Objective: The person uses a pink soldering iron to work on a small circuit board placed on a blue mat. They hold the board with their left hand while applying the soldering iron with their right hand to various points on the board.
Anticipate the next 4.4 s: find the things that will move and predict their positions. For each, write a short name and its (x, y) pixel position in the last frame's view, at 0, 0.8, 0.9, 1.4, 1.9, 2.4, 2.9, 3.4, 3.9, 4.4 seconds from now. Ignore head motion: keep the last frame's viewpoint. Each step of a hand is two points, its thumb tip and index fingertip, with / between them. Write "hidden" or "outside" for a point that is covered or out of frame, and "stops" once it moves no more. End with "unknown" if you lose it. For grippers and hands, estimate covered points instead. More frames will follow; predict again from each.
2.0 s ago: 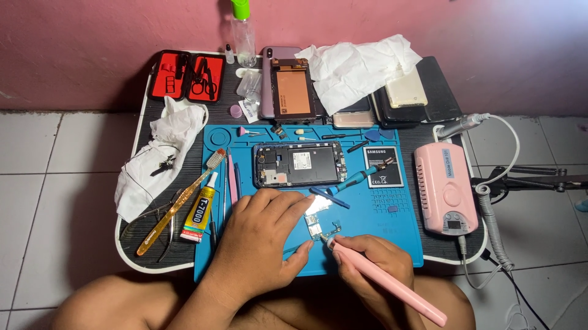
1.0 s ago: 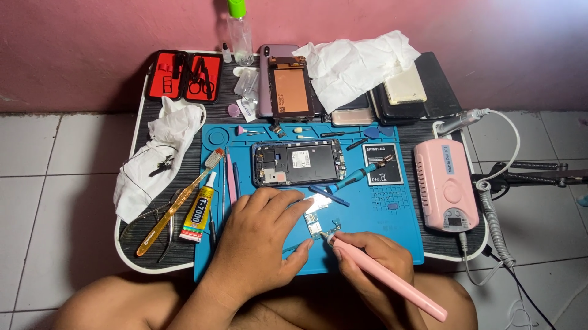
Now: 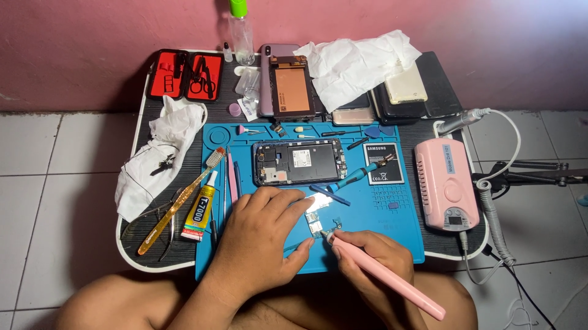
pink soldering iron: (386, 276) (387, 277) (386, 276) (370, 299) (365, 299) (367, 299) (377, 292) (377, 293) (371, 293) (377, 296)
right hand: (339, 249)/(335, 238) (338, 250)/(334, 241) (339, 250)/(335, 240) (337, 261)/(342, 245) (332, 259)/(336, 248) (333, 260)/(337, 247) (337, 257)/(339, 247) (336, 255)/(339, 248) (337, 257)/(339, 247) (342, 258)/(345, 245)

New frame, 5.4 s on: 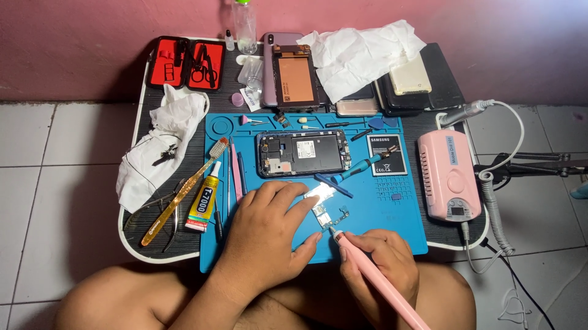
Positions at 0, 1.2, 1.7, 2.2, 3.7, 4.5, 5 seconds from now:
pink soldering iron: (380, 282) (378, 283) (384, 277) (385, 270) stops

